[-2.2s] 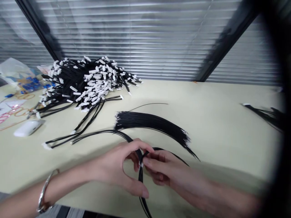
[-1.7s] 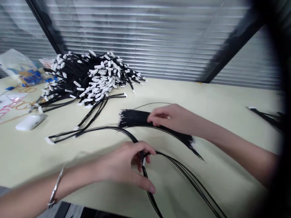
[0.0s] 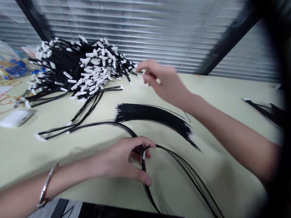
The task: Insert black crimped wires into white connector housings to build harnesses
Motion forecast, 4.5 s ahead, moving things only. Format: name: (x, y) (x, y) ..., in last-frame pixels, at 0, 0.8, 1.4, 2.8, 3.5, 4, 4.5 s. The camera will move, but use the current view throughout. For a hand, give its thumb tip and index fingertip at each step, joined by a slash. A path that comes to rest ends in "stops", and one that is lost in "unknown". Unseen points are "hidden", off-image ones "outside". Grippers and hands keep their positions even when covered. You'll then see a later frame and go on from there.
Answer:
single black crimped wire: (168, 88) (183, 109) (205, 154) (200, 157) (181, 136) (186, 136) (179, 137)
left hand: (151, 187)/(155, 151) (158, 185)/(155, 149) (160, 181)/(154, 153) (156, 181)/(150, 152) (160, 185)/(152, 154) (160, 183)/(151, 153) (160, 181)/(151, 153)
right hand: (148, 77)/(136, 77) (166, 126)/(171, 128) (153, 146)/(153, 145) (149, 149)/(146, 155) (133, 108)/(132, 112) unknown

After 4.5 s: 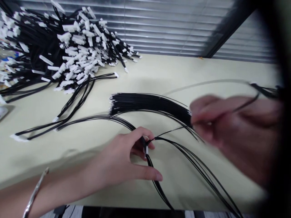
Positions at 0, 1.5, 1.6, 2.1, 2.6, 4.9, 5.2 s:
single black crimped wire: (184, 127) (180, 114) (180, 115) (181, 111) (189, 122) (184, 125) (182, 115)
single black crimped wire: hidden (212, 147) (212, 154) (210, 166) (204, 172) (184, 155) hidden
left hand: (166, 180)/(153, 147) (163, 177)/(155, 146) (164, 177)/(155, 146) (166, 178)/(157, 146) (166, 185)/(154, 150) (163, 172)/(151, 141) (164, 172)/(155, 143)

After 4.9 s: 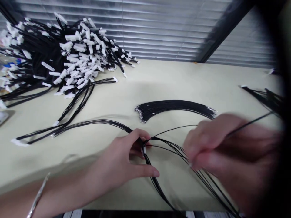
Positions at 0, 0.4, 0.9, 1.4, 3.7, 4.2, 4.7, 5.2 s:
single black crimped wire: (180, 127) (177, 118) (173, 118) (172, 119) (181, 110) (167, 118) (177, 112) (176, 114)
single black crimped wire: hidden (212, 136) (201, 152) (201, 145) (203, 129) (192, 132) (195, 132) (194, 133)
left hand: (161, 173)/(149, 143) (162, 173)/(152, 145) (161, 173)/(151, 144) (160, 171)/(151, 145) (155, 167)/(145, 143) (156, 172)/(145, 143) (158, 174)/(146, 144) (160, 175)/(146, 144)
right hand: (187, 145)/(197, 141) (148, 142)/(150, 144) (148, 146)/(148, 146) (150, 141)/(149, 146) (133, 123)/(127, 110) (154, 105)/(157, 106) unknown

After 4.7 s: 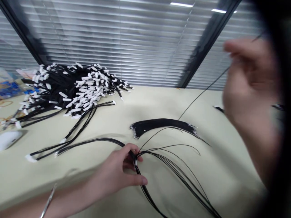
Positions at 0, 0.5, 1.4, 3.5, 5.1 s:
single black crimped wire: hidden hidden (155, 120) (166, 185) hidden

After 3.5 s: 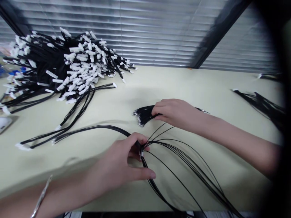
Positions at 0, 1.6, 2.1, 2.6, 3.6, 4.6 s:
single black crimped wire: hidden (179, 158) hidden hidden (197, 144) (199, 143)
single black crimped wire: hidden hidden hidden hidden (183, 105) (181, 157)
right hand: (156, 115)/(156, 119) (173, 164)/(156, 164) unknown

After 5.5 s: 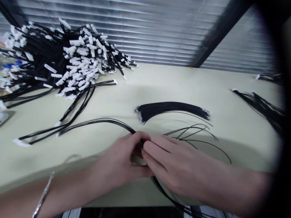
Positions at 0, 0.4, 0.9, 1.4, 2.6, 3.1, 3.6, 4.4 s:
single black crimped wire: (182, 156) (172, 152) hidden hidden hidden hidden hidden hidden
left hand: (153, 170)/(156, 147) (161, 173)/(152, 145) (161, 172)/(151, 144) (160, 171)/(151, 143) (160, 172)/(152, 143) (160, 171)/(153, 143) (161, 173)/(153, 147) (161, 173)/(151, 142)
right hand: (159, 160)/(147, 153) (153, 146)/(151, 151) (147, 109)/(145, 112) unknown

